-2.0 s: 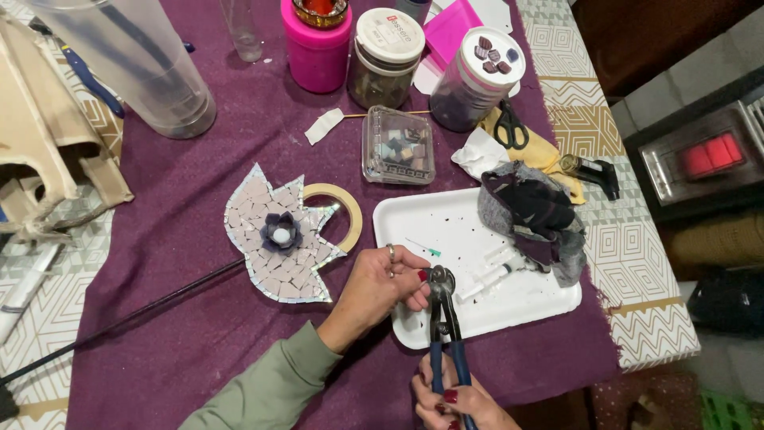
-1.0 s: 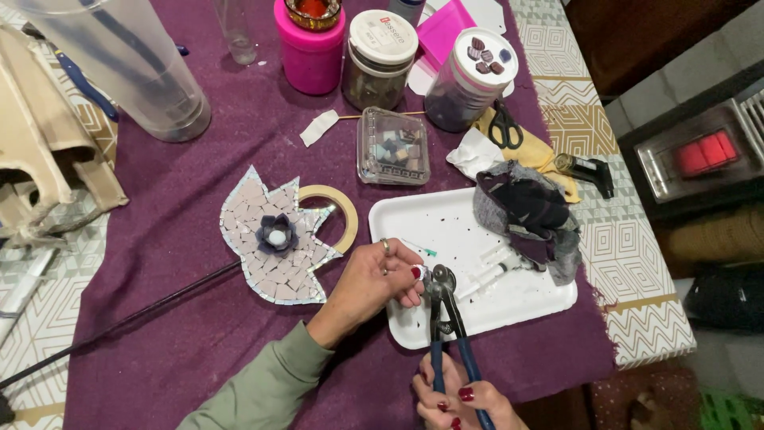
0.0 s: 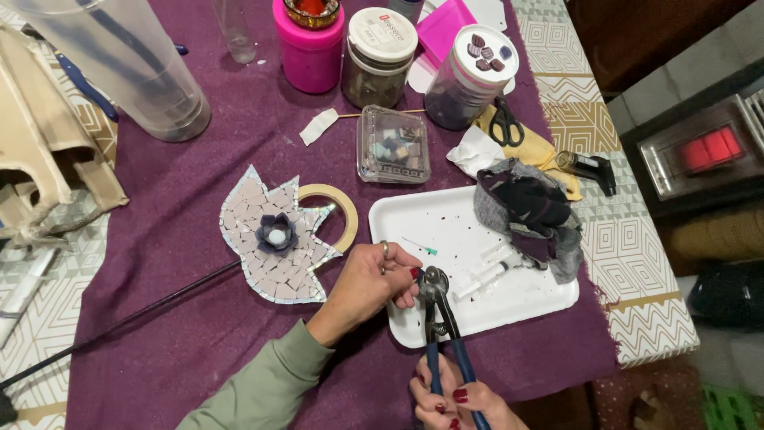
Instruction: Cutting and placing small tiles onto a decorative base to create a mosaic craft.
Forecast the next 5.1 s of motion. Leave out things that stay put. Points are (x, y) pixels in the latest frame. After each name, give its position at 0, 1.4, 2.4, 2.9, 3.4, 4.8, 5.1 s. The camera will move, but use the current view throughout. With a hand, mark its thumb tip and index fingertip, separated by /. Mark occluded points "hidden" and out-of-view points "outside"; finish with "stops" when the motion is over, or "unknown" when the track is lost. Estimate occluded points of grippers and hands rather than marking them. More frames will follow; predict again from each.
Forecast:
blue-handled tile nippers: (442, 331) (442, 332) (439, 331) (438, 326) (456, 323) (486, 319) (516, 331)
dark trimmed mosaic tile: (421, 275) (419, 276) (419, 277) (417, 271) (420, 262) (413, 253) (390, 240)
left hand: (409, 275)/(418, 269) (408, 277)/(417, 274) (409, 278)/(416, 275) (408, 272)/(416, 269) (404, 268)/(419, 257) (405, 258)/(407, 246) (389, 247)/(395, 234)
right hand: (465, 395)/(427, 382) (470, 396)/(431, 383) (457, 392)/(426, 382) (449, 388)/(432, 380) (478, 383)/(446, 373) (469, 396)/(457, 364) (461, 365)/(475, 338)

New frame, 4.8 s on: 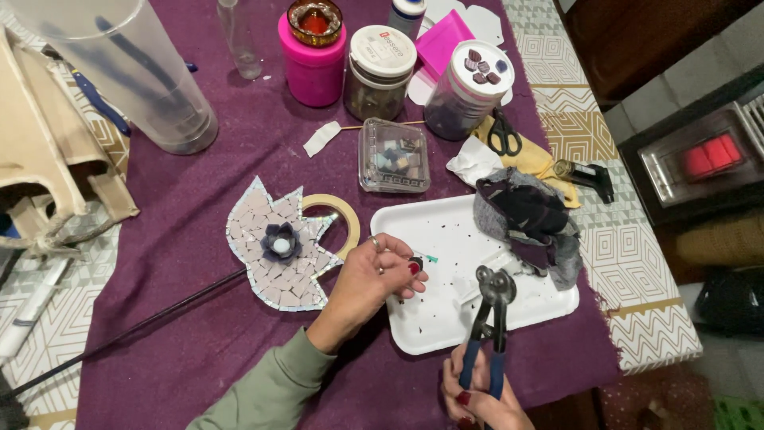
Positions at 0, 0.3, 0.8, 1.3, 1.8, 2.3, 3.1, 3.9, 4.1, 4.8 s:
blue-handled tile nippers: (488, 327) (518, 340) (505, 355) (501, 269) (497, 167) (506, 104) (512, 89) stops
dark trimmed mosaic tile: (415, 263) (393, 250) (412, 177) (457, 97) (481, 32) stops
clear plastic box of tiles: (394, 158) (394, 158) (394, 158) (394, 158) (430, 126) (427, 104) (428, 93) (431, 97) (431, 100) (422, 101)
left hand: (408, 267)/(409, 256) (392, 256)/(398, 244) (408, 175)/(410, 170) (456, 85)/(451, 85) (391, 133)/(386, 99) (400, 93)/(416, 68) (393, 118)/(406, 118) (414, 98)/(417, 110) (414, 86)/(417, 108) (398, 75)/(398, 84)
right hand: (472, 404)/(460, 372) (464, 374)/(478, 346) (461, 358)/(469, 339) unknown

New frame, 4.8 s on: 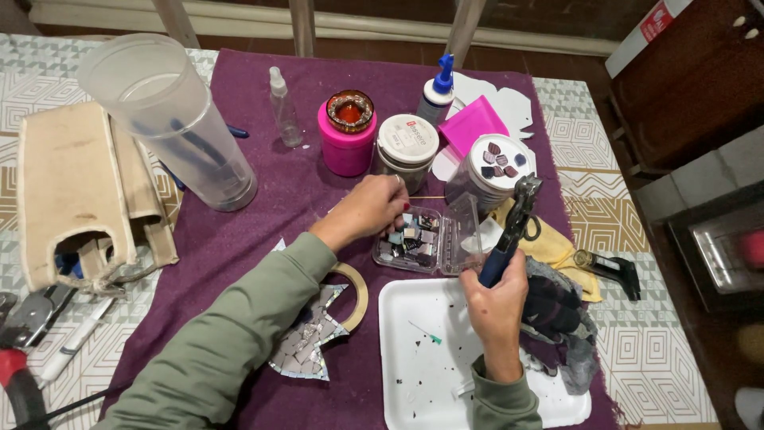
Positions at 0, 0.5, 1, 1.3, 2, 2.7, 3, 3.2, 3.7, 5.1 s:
blue-handled tile nippers: (512, 234) (510, 232) (508, 231) (507, 231) (507, 229) (534, 231) (535, 232) (533, 233) stops
left hand: (404, 204)/(404, 211) (387, 241)/(387, 240) (404, 237)/(403, 237) (416, 229)/(409, 233) (416, 227)/(413, 237) (405, 226)/(397, 226) (416, 234)/(416, 224) (403, 232)/(403, 233) (418, 230)/(414, 227) (415, 217)/(417, 217)
right hand: (469, 268)/(489, 261) (466, 265)/(486, 260) (465, 266)/(485, 258) (465, 268)/(483, 257) (465, 265)/(485, 254) (482, 258)/(500, 254) stops

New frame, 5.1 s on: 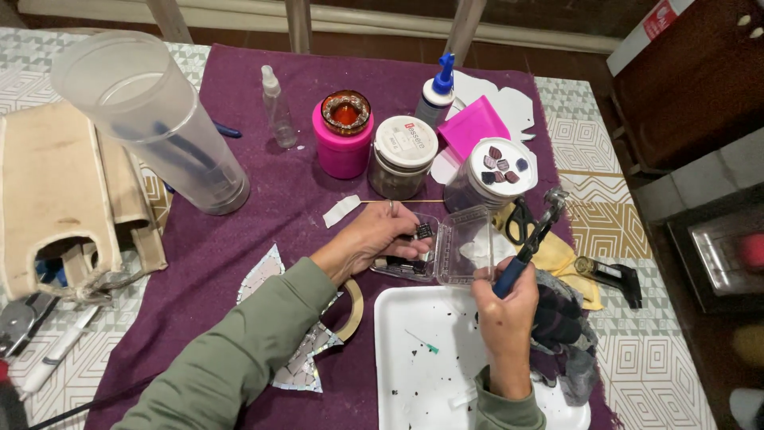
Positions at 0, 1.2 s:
left hand: (413, 227)/(416, 226) (405, 239)/(403, 238)

